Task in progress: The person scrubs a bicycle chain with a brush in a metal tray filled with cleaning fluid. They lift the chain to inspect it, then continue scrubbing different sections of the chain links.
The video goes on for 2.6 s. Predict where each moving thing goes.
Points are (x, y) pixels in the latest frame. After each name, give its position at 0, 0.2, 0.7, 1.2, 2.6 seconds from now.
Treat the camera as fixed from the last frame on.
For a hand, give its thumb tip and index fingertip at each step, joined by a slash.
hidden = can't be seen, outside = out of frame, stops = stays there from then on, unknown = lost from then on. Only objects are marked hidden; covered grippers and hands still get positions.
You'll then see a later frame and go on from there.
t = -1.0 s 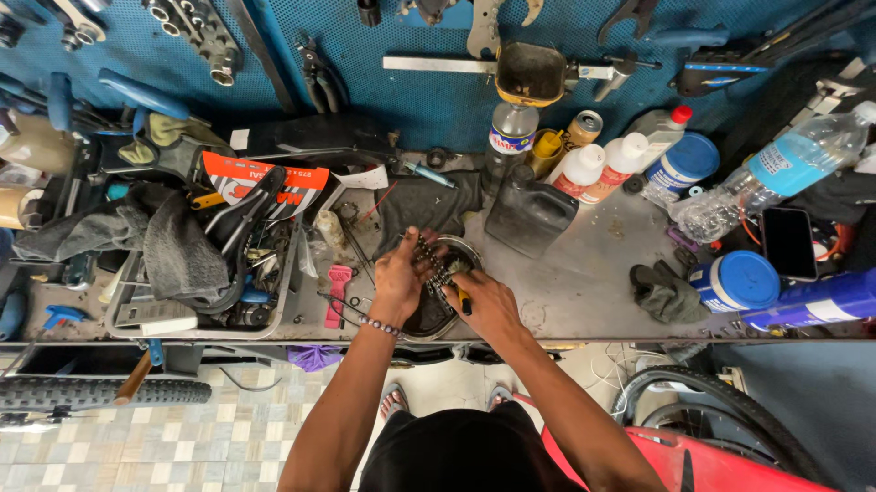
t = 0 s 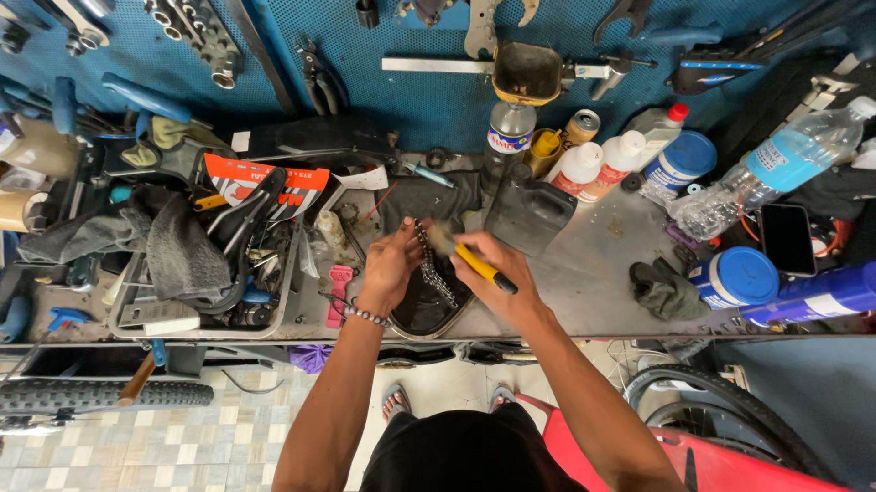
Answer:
metal bicycle chain: (433, 271) (431, 275) (422, 251) (435, 280) (432, 268)
brush with yellow and black handle: (474, 260) (457, 265) (458, 280) (455, 269) (469, 276)
left hand: (404, 222)/(423, 228) (405, 219)/(424, 222) (397, 215)/(419, 217) (406, 221)/(428, 225) (387, 214)/(417, 215)
right hand: (457, 264)/(462, 242) (440, 265)/(443, 241) (442, 282)/(444, 263) (438, 269)/(443, 250) (462, 284)/(458, 266)

